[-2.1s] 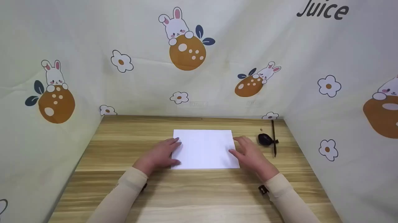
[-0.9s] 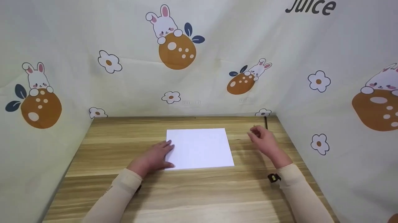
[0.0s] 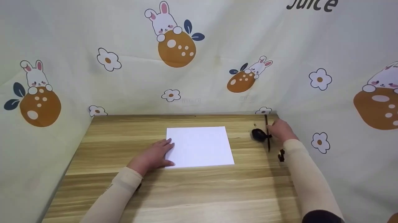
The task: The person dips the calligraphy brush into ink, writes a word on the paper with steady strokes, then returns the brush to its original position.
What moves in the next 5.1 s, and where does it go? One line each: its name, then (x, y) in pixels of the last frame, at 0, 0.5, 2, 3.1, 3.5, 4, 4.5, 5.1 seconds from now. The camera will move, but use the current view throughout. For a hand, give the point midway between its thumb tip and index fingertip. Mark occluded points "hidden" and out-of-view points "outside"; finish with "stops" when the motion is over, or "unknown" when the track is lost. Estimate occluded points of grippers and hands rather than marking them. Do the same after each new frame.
dark calligraphy brush: (267, 133) (267, 132) (271, 124) (281, 113) stops
right hand: (268, 131) (267, 132) (268, 125) (274, 117) (272, 119) stops

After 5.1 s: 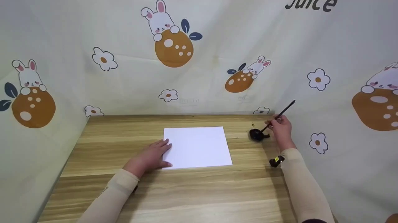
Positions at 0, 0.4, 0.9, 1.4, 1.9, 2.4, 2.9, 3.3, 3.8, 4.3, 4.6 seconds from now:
dark calligraphy brush: (277, 116) (278, 114) (278, 113) (284, 110) (272, 107) (247, 106) (223, 106) (203, 109) (187, 111) (181, 115) (180, 116)
right hand: (270, 120) (271, 117) (272, 114) (277, 112) (265, 109) (240, 109) (215, 110) (195, 113) (180, 115) (175, 119) (175, 120)

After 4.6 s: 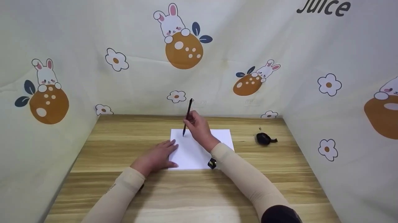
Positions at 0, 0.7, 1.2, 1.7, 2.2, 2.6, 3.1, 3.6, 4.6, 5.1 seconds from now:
dark calligraphy brush: (187, 118) (185, 121) (184, 123) (182, 127) (184, 129) (184, 132) (183, 135) (182, 138) (183, 141) (183, 143)
right hand: (182, 121) (180, 124) (179, 127) (178, 131) (178, 133) (178, 136) (178, 140) (177, 143) (177, 147) (177, 148)

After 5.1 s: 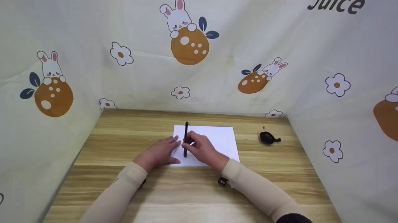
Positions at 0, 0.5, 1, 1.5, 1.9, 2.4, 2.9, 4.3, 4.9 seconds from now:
dark calligraphy brush: (186, 139) (187, 138) (195, 123) (195, 121) (194, 122) (193, 125) (194, 127) (195, 133) (196, 136)
right hand: (180, 145) (181, 143) (188, 128) (188, 124) (187, 125) (186, 129) (187, 131) (189, 138) (189, 142)

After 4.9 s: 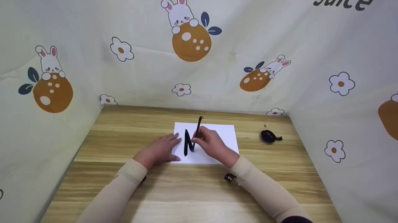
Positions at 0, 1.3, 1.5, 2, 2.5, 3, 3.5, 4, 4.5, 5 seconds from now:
dark calligraphy brush: (197, 134) (197, 132) (198, 129) (195, 127) (195, 124) (195, 121) (195, 117) (195, 112) (196, 111) (199, 108)
right hand: (190, 140) (191, 139) (191, 135) (190, 132) (189, 130) (189, 127) (190, 122) (190, 117) (191, 114) (194, 111)

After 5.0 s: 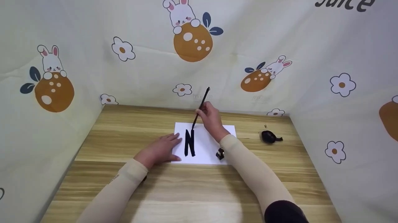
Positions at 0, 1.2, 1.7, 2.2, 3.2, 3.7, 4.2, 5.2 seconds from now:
dark calligraphy brush: (200, 108) (207, 115) (206, 117) (204, 119) (203, 121) (204, 124) (203, 128) (202, 133)
right hand: (195, 112) (200, 119) (199, 120) (198, 122) (197, 127) (198, 130) (197, 135) (197, 140)

